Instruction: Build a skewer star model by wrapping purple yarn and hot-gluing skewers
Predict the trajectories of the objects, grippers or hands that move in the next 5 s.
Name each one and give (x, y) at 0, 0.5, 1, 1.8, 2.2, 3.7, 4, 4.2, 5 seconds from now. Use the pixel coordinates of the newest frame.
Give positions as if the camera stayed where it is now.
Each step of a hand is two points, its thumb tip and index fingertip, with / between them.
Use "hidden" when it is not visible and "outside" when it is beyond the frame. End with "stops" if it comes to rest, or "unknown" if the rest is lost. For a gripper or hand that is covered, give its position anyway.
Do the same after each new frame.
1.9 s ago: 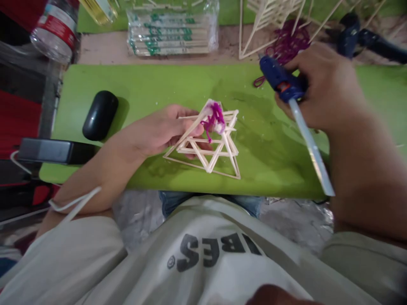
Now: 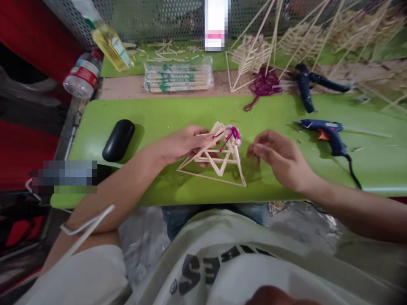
wooden skewer star model with purple yarn: (218, 153) (214, 146) (215, 142) (215, 142) (215, 142) (211, 128) (213, 119) (211, 115) (213, 122)
left hand: (223, 143)/(216, 142) (220, 136)/(213, 136) (215, 133)/(212, 135) (210, 120)/(214, 130) (207, 121)/(211, 128) (188, 95)/(194, 112) (160, 64)/(174, 96) unknown
right hand: (246, 150)/(249, 151) (232, 131)/(242, 142) (232, 127)/(244, 129) (235, 142)/(242, 136) (238, 146)/(249, 149) (302, 71)/(297, 105) (314, 56)/(310, 94) (299, 65)/(302, 98) (265, 102)/(276, 123)

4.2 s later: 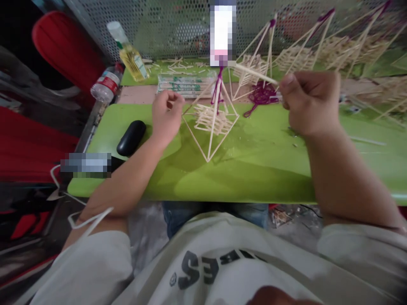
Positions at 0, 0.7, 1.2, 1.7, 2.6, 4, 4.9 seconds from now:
right hand: (280, 78)/(289, 104) (259, 107)/(270, 126) (263, 112)/(267, 123) unknown

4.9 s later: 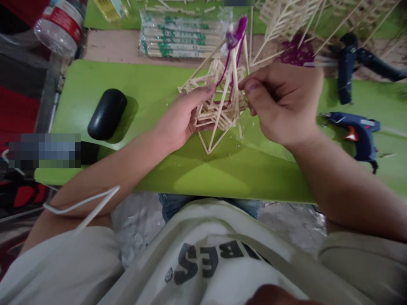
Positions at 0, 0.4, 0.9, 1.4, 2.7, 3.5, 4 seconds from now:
left hand: (215, 87)/(224, 97) (214, 85)/(223, 95) (219, 87)/(223, 97) (217, 93)/(223, 97) (222, 95)/(224, 99) (219, 86)/(222, 94) (218, 99)/(224, 100)
right hand: (244, 87)/(238, 95) (245, 95)/(234, 93) (243, 99)/(234, 99) (240, 106)/(232, 99) (246, 101)/(243, 96) (249, 112)/(234, 101) (248, 113)/(238, 104)

